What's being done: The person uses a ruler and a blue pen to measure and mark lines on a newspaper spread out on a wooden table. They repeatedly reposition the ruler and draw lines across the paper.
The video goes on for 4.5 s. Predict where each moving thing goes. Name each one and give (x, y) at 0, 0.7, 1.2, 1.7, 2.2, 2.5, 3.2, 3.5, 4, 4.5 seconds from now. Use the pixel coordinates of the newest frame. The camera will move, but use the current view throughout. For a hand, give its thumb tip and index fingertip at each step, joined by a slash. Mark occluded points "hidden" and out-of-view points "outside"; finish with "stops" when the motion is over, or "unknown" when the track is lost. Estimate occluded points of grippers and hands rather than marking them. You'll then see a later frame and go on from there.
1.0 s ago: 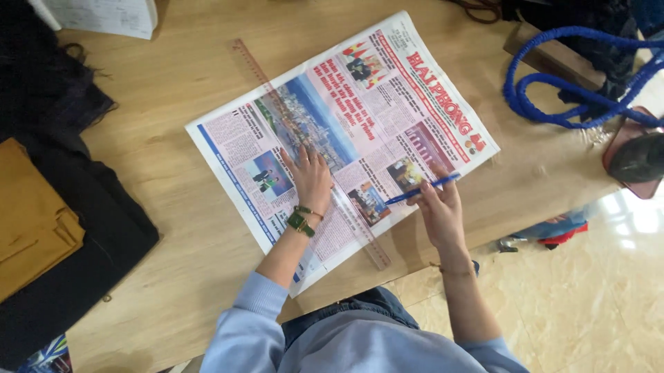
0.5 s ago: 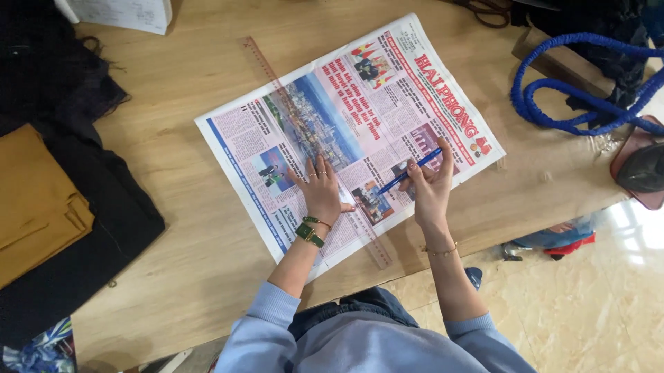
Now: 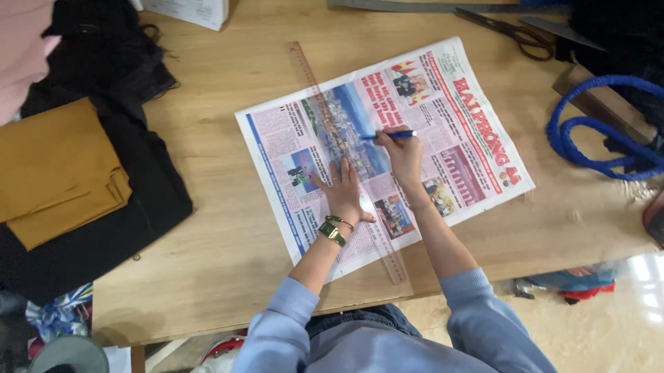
clear plastic ruler with red markings: (349, 163) (350, 162) (346, 159) (349, 160) (351, 161) (364, 154) (335, 175) (287, 190) (277, 191) (271, 189)
blue pen: (389, 136) (372, 151) (414, 239) (366, 120) (403, 251) (409, 249) (373, 287) (335, 317) (328, 318) (322, 316)
left hand: (374, 221)/(351, 169) (376, 223)/(352, 167) (372, 220)/(351, 166) (375, 221)/(351, 166) (375, 220)/(351, 165) (333, 204)/(323, 174) (264, 216)/(250, 196) (256, 193)/(242, 163) (262, 186)/(256, 153) (264, 186)/(254, 150)
right hand: (376, 134)/(382, 130) (360, 151)/(366, 152) (400, 238)/(404, 236) (360, 129)/(357, 119) (388, 257)/(406, 246) (395, 249)/(403, 247) (361, 279)/(372, 277) (327, 310)/(333, 289) (310, 308)/(323, 289) (304, 303)/(319, 285)

